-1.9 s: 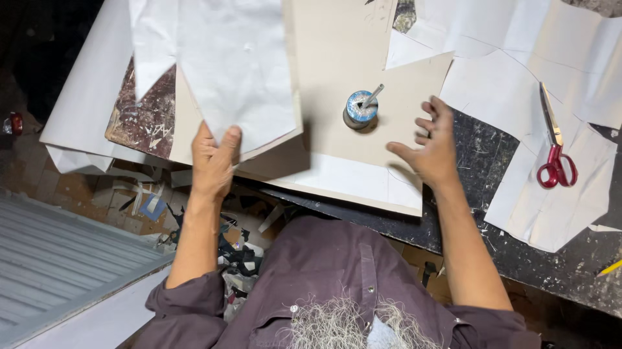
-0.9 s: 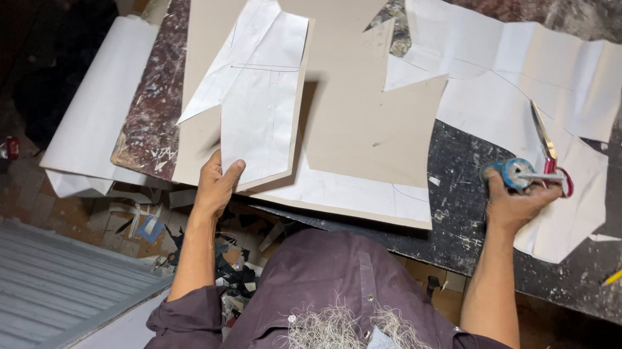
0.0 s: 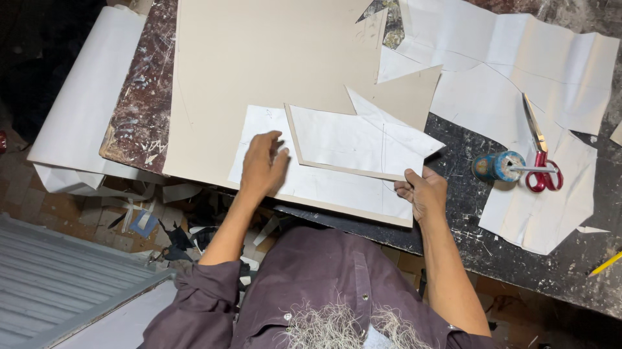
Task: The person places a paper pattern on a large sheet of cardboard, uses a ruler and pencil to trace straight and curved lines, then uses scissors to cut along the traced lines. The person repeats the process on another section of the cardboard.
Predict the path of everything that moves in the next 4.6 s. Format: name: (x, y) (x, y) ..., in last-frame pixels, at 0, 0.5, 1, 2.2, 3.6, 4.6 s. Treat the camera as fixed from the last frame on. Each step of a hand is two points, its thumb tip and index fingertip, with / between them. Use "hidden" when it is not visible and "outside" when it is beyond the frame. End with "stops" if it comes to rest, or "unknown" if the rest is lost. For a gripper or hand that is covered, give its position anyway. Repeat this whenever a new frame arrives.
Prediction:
white pointed pattern piece with cardboard backing: (360, 139) (359, 139) (360, 134) (368, 151) (378, 157) (376, 155)
left hand: (286, 145)/(280, 127) (298, 150)/(286, 124) (300, 144)/(295, 117) (316, 160)/(311, 133) (330, 176)/(330, 154) (326, 175)/(322, 149)
right hand: (405, 164)/(401, 161) (398, 168)/(394, 168) (403, 158)/(400, 159) (425, 174)/(430, 177) (445, 188)/(450, 187) (452, 188)/(462, 189)

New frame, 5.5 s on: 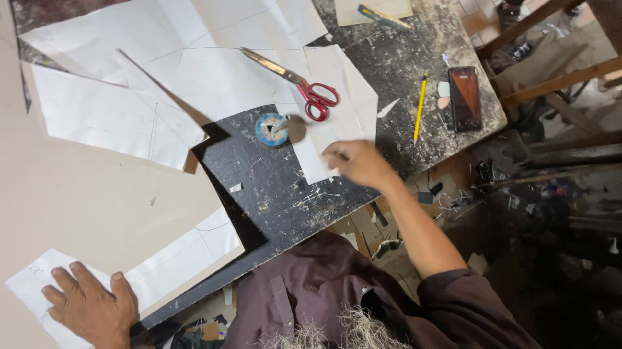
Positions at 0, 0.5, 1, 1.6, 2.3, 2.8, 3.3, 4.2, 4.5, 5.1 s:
white pointed pattern piece with cardboard backing: (117, 114) (117, 114) (117, 114) (117, 114) (97, 139) (88, 156) (78, 174) (80, 192) stops
large cardboard sheet with pasted L-shaped pattern: (68, 208) (68, 208) (68, 208) (68, 208) (3, 233) outside outside outside outside outside
steel ruler: hidden hidden hidden hidden hidden outside hidden hidden hidden (219, 304)
bundled grey pen and yellow pencil: (385, 17) (376, 11) (367, 5) (332, 93) (190, 146) (190, 142) (190, 136) hidden hidden (319, 239)
left hand: (119, 267)/(69, 260) (93, 279)/(38, 268) (95, 272)/(44, 260) (96, 281)/(45, 268) (136, 343)/(91, 301) outside outside outside/(36, 334) outside/(5, 345) outside/(61, 335)

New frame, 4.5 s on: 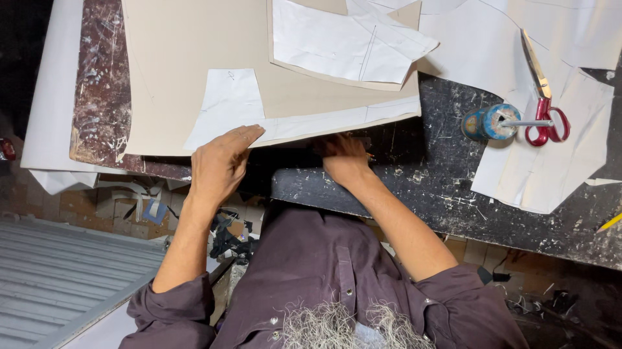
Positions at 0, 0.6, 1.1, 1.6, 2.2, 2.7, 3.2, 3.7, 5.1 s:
large cardboard sheet with pasted L-shaped pattern: (253, 53) (210, 51) (270, 96) stops
steel ruler: hidden (384, 220) (316, 150) (324, 151) (328, 148) (326, 146) (324, 145) (327, 142) (297, 132)
bundled grey pen and yellow pencil: hidden (456, 234) (359, 163) (394, 175) (397, 170) (397, 168) (389, 168) (403, 168) (306, 113)
left hand: (242, 150)/(260, 129) (256, 170)/(265, 151) (268, 175)/(273, 155) (269, 181)/(283, 152) (272, 178)/(284, 150) (271, 177)/(284, 146) (324, 149)/(294, 153) (345, 148)/(286, 138) (345, 146)/(286, 135)
right hand: (320, 152)/(318, 141) (440, 243)/(447, 242) (359, 167)/(353, 150) (380, 167)/(394, 160) (380, 162)/(393, 155) (380, 162)/(394, 154) (383, 166)/(391, 150) (394, 168)/(391, 155) (297, 120)/(290, 111)

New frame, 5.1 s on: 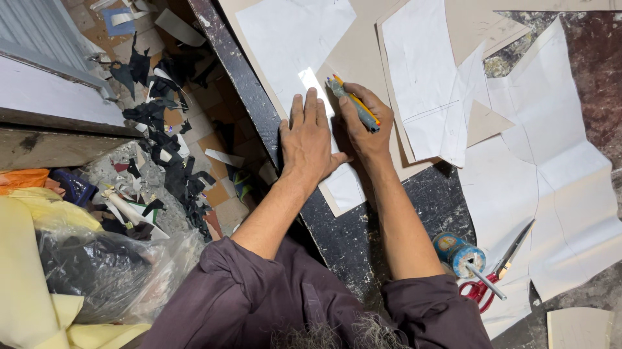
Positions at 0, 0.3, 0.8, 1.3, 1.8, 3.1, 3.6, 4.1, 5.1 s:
steel ruler: (328, 109) (323, 105) (324, 110) (337, 133) (340, 140) (309, 65) stops
bundled grey pen and yellow pencil: (354, 104) (346, 101) (349, 90) (384, 162) (416, 227) (306, 147) (307, 146) (307, 148) (343, 53)
left hand: (346, 161)/(317, 101) (351, 160)/(317, 99) (352, 161)/(316, 101) (351, 161)/(315, 101) (348, 158)/(315, 98) (290, 85)/(330, 26) (288, 86)/(329, 28) (290, 86)/(328, 27) (295, 86)/(337, 25)
right hand: (343, 100)/(344, 88) (334, 100)/(335, 84) (334, 83)/(332, 76) (374, 158)/(371, 153) (402, 218)/(411, 204) (292, 131)/(318, 132) (290, 131)/(317, 132) (290, 131)/(318, 136) (337, 36)/(354, 35)

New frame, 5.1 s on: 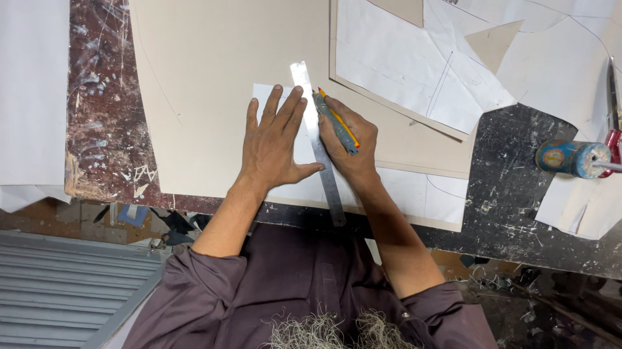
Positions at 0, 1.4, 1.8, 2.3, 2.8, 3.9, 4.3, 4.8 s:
steel ruler: (318, 143) (318, 143) (320, 142) (316, 143) (340, 184) (379, 194) stops
bundled grey pen and yellow pencil: (336, 121) (339, 113) (357, 184) (369, 208) (419, 209) (469, 207) stops
left hand: (320, 167)/(301, 99) (321, 168)/(302, 100) (322, 167)/(302, 99) (318, 163)/(292, 104) (324, 178)/(302, 154) (363, 190)/(335, 178) (358, 191)/(336, 181) (359, 192)/(336, 183)
right hand: (321, 117)/(326, 97) (323, 108)/(325, 95) (342, 177)/(340, 164) (347, 221)/(357, 201) (394, 235)/(406, 205) (445, 214)/(456, 204) stops

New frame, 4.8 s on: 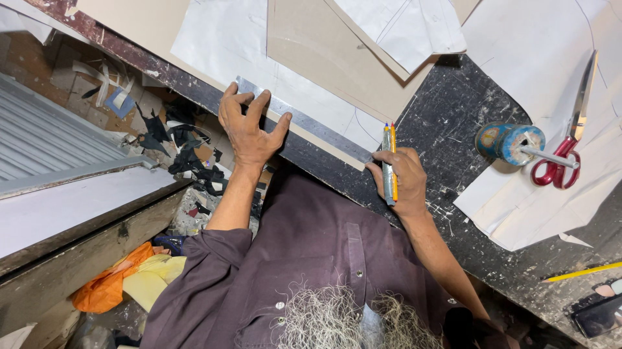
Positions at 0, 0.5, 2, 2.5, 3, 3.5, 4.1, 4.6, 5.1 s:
bundled grey pen and yellow pencil: (390, 163) (389, 162) (355, 158) (399, 181) (357, 158) (350, 154) (342, 149) (348, 153) (332, 143)
left hand: (291, 113)/(269, 92) (291, 116)/(267, 93) (312, 124)/(281, 114) (313, 124)/(275, 117) (313, 124)/(274, 107) (311, 127)/(275, 114) (312, 125)/(276, 108) (302, 121)/(270, 108) (286, 113)/(272, 112)
right hand: (366, 165)/(377, 154) (366, 165)/(376, 155) (338, 161)/(335, 147) (380, 181)/(376, 169) (338, 156)/(339, 142) (333, 156)/(333, 140) (328, 154)/(327, 136) (331, 156)/(331, 140) (316, 147)/(316, 129)

